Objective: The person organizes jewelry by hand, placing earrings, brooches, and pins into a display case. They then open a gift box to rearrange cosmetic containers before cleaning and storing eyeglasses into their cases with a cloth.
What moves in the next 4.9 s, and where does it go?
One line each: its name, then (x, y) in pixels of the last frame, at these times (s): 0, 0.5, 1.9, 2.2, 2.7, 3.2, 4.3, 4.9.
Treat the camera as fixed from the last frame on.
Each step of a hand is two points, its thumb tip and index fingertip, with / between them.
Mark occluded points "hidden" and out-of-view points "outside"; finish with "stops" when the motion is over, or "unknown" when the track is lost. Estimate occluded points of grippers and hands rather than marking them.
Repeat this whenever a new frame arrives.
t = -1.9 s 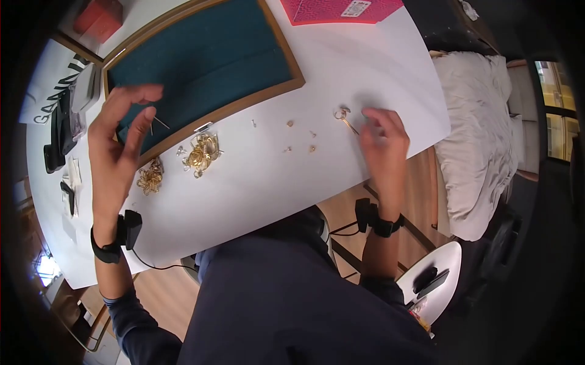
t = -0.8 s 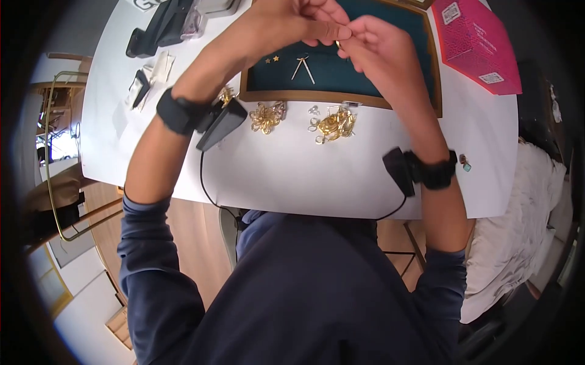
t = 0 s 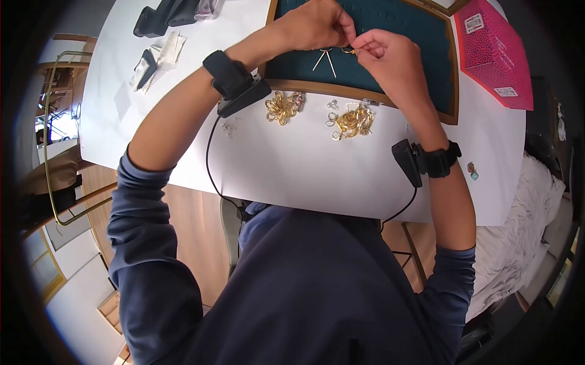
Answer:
gold earring with two dangling bars: (349, 50) (348, 43) (361, 25) (360, 31) (352, 42) (345, 50) (345, 60) (345, 62)
left hand: (341, 41)/(346, 41) (345, 40)/(349, 32) (355, 26)/(359, 23) (353, 18)/(357, 24) (345, 27)/(352, 28) (339, 34)/(346, 33) (339, 41)/(350, 40) (344, 30)/(346, 30)
right hand: (360, 49)/(357, 44) (356, 47)/(356, 43) (368, 23)/(356, 27) (365, 36)/(364, 29) (359, 40)/(357, 35) (349, 45)/(352, 42) (359, 64)/(359, 54) (365, 65)/(364, 61)

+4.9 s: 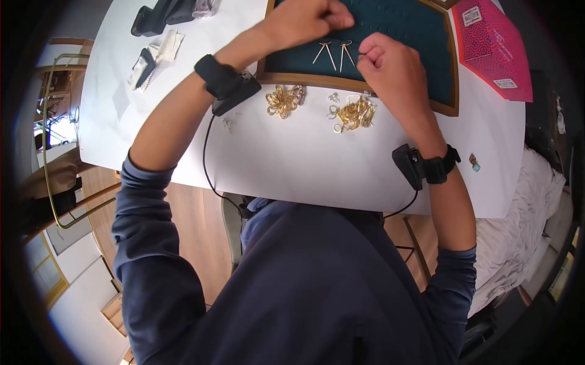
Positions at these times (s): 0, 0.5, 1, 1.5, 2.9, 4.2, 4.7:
pink heart stud earring: hidden (440, 158) (440, 158) (440, 158) (439, 155) (451, 163) (452, 164)
left hand: (345, 22)/(346, 23) (348, 24)/(355, 24) (364, 21)/(359, 18) (320, 18)/(311, 16) (378, 173)/(381, 167) (339, 80)/(341, 48) (394, 167)/(391, 162)
right hand: (366, 57)/(365, 53) (469, 123)/(467, 115) (473, 195)/(477, 187) (475, 172)/(485, 162) (443, 162)/(445, 156) (453, 169)/(455, 160) (452, 173)/(457, 165)

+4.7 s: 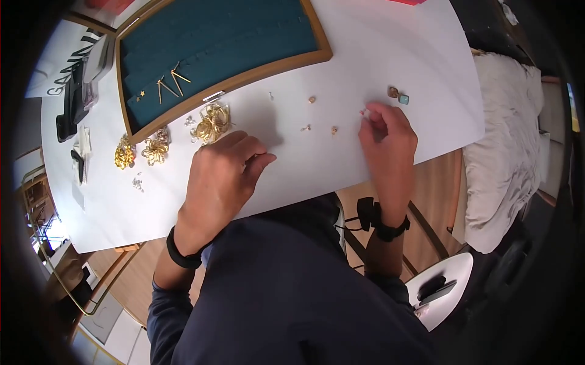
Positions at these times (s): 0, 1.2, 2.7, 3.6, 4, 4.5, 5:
pink heart stud earring: (307, 128) (307, 128) (307, 128) (194, 58) stops
pink heart stud earring: (364, 113) hidden hidden hidden (358, 98) (204, 27) (199, 29)
left hand: (268, 159)/(260, 156) (155, 86)/(165, 76) (194, 55)/(197, 48) (183, 59)/(193, 54) (190, 57)/(194, 51) (189, 36)/(198, 28) (194, 32)/(196, 28)
right hand: (370, 123)/(372, 110) (365, 124)/(365, 120) (364, 120)/(362, 118) (363, 119)/(363, 118) (362, 102)/(359, 97) (213, 23)/(213, 28) (200, 23)/(202, 29)

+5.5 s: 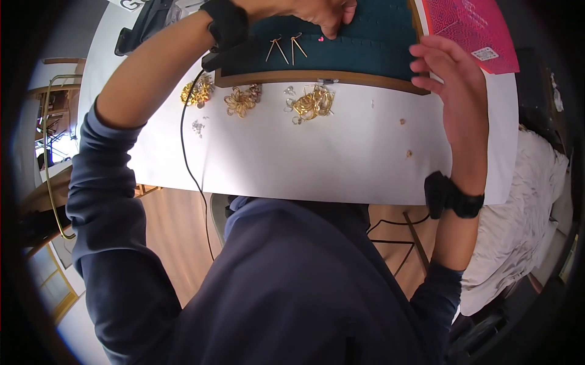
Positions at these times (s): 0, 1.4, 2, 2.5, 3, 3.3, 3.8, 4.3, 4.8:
small peach-gold stud earring: (402, 120) (402, 120) hidden hidden (393, 139) (404, 136) (414, 135) stops
small peach-gold stud earring: (409, 153) (409, 153) (415, 150) (417, 142) (419, 134) stops
turquoise square earring: (458, 140) (458, 140) (458, 140) (458, 140) (458, 140) (458, 140) (428, 91) (374, 32) (354, 35)
left hand: (331, 37)/(336, 25) (339, 121)/(330, 112) (391, 135)/(407, 129) (364, 166)/(369, 165) (392, 146)/(397, 138) (398, 138)/(406, 130) (360, 149)/(370, 139) (336, 22)/(345, 15) (339, 28)/(344, 22)
right hand: (432, 51)/(422, 40) (417, 166)/(423, 154) (416, 157)/(420, 149) (415, 150)/(418, 142) (452, 165)/(462, 151) (462, 155)/(469, 142) (456, 148)/(458, 136) (384, 32)/(375, 25) (359, 35)/(356, 33)

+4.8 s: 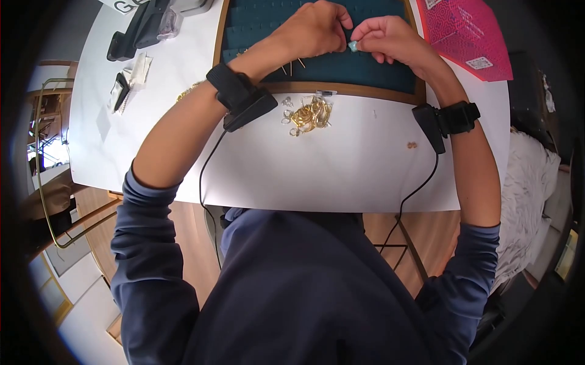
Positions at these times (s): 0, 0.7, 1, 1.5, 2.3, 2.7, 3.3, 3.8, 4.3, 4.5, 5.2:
turquoise square earring: (353, 46) (355, 49) (344, 78) (357, 68) (356, 32) (346, 38) (352, 46) (354, 47) (350, 51) stops
turquoise square earring: (463, 157) (463, 157) (463, 157) (463, 157) (463, 157) (463, 157) (463, 157) (463, 157) (463, 157) (463, 157) (421, 61)
left hand: (338, 39)/(343, 32) (341, 46)/(346, 31) (329, 43)/(344, 32) (347, 69)/(359, 65) (340, 29)/(356, 23) (335, 28)/(346, 31) (347, 37)/(352, 40) (350, 51)/(353, 49) (346, 46)/(355, 46) (334, 33)/(347, 36) (356, 43)/(363, 43)
right hand: (358, 46)/(355, 43) (367, 56)/(363, 51) (373, 50)/(367, 46) (389, 63)/(380, 57) (365, 28)/(355, 25) (354, 31)/(354, 31) (370, 31)/(371, 30) (424, 64)/(416, 55) (485, 162)/(486, 152) (469, 171)/(473, 158) (429, 58)/(409, 46)

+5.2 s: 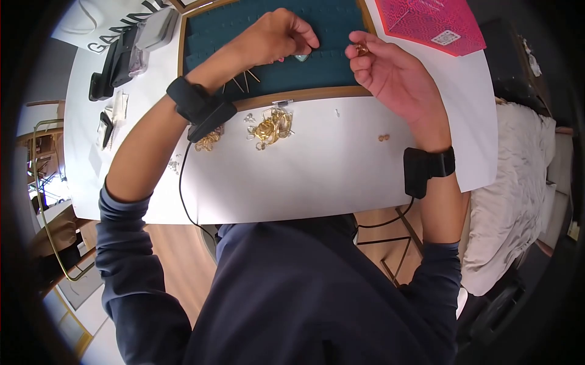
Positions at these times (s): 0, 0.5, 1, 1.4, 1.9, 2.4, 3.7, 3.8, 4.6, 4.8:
turquoise square earring: (361, 49) (339, 39) (308, 49) (312, 53) (310, 49) (310, 35) (325, 31) (321, 30) (317, 50) (316, 49)
left hand: (305, 46)/(313, 45) (300, 45)/(307, 44) (298, 50)/(297, 46) (299, 53)/(296, 46) (290, 46)/(299, 48) (296, 30)/(301, 28) (299, 31)/(322, 28) (299, 33)/(320, 29) (295, 50)/(298, 49) (294, 50)/(298, 48)
right hand: (374, 43)/(351, 37) (347, 38)/(334, 37) (311, 50)/(312, 47) (319, 55)/(317, 50) (329, 39)/(324, 39) (313, 39)/(311, 36) (337, 26)/(321, 28) (331, 28)/(319, 30) (323, 50)/(320, 46) (323, 48)/(321, 44)

